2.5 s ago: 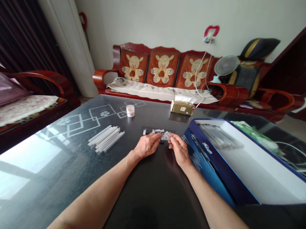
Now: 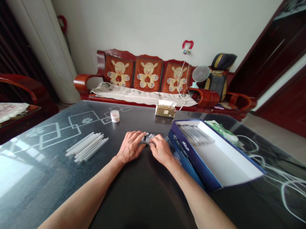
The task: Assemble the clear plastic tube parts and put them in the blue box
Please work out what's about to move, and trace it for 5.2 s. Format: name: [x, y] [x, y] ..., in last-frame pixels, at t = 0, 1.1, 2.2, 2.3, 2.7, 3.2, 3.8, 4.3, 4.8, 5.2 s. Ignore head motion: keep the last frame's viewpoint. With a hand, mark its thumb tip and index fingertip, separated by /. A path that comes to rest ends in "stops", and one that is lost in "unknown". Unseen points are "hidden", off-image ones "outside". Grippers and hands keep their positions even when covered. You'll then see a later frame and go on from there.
bunch of clear plastic tubes: [87, 147] [87, 147] [87, 147] [87, 147] [87, 147] [91, 144] [120, 143] [123, 145] [121, 144] [116, 147]
clear plastic pen tube: [145, 142] [200, 129] hidden hidden hidden hidden hidden hidden hidden hidden
left hand: [144, 144]/[145, 134] [133, 136]/[137, 132] [143, 142]/[146, 138] [143, 144]/[146, 140] [143, 146]/[144, 142] [100, 146]/[89, 134] [127, 147]/[119, 137] [127, 149]/[126, 144] [127, 149]/[126, 150] [141, 146]/[139, 147]
right hand: [153, 143]/[149, 143] [201, 128]/[200, 127] [146, 144]/[145, 137] [146, 146]/[145, 139] [146, 146]/[144, 140] [144, 145]/[145, 141] [145, 145]/[145, 141] [149, 143]/[147, 140] [151, 142]/[149, 139] [152, 143]/[150, 135]

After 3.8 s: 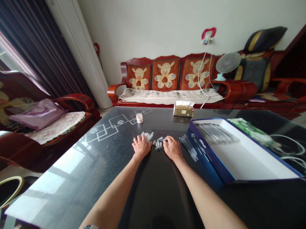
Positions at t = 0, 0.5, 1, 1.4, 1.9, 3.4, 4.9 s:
clear plastic pen tube: hidden hidden hidden [164, 139] [163, 136] [156, 137] [154, 136]
left hand: [151, 142]/[144, 135] [151, 144]/[150, 140] [151, 143]/[150, 145] [161, 142]/[160, 142] [164, 135]/[165, 134] [161, 133]/[160, 132] [163, 133]/[163, 131]
right hand: [165, 141]/[164, 138] [168, 139]/[167, 137] [169, 139]/[168, 137] [170, 140]/[168, 133] [168, 140]/[169, 132] [168, 145]/[167, 145] [172, 127]/[171, 127]

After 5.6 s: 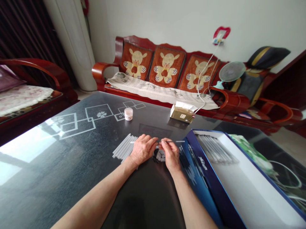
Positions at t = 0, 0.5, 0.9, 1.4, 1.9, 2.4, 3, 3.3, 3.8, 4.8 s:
clear plastic pen tube: [144, 144] [145, 145] [146, 142] [145, 146] [142, 144] [143, 145] [143, 148] [144, 147] [144, 147] [150, 148]
thin pen refill: [171, 142] [164, 141] [161, 138] hidden hidden hidden hidden hidden hidden hidden
left hand: [157, 143]/[158, 140] [156, 142]/[155, 142] [158, 140]/[161, 135] [151, 143]/[157, 138] [150, 141]/[150, 140] [151, 143]/[151, 142] [151, 143]/[153, 139] [150, 143]/[153, 139] [150, 144]/[153, 140] [158, 149]/[161, 144]
right hand: [163, 142]/[162, 141] [175, 138]/[173, 136] [171, 137]/[171, 136] [169, 155]/[164, 152] [170, 154]/[166, 150] [174, 153]/[168, 149] [157, 157]/[153, 152] [153, 158]/[150, 155] [152, 160]/[149, 156] [165, 149]/[164, 144]

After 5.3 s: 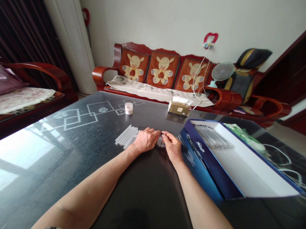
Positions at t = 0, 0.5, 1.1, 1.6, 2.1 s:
right hand: [162, 135]/[162, 132] [162, 135]/[161, 132] [163, 135]/[161, 135] [166, 133]/[162, 143] [164, 135]/[162, 139]

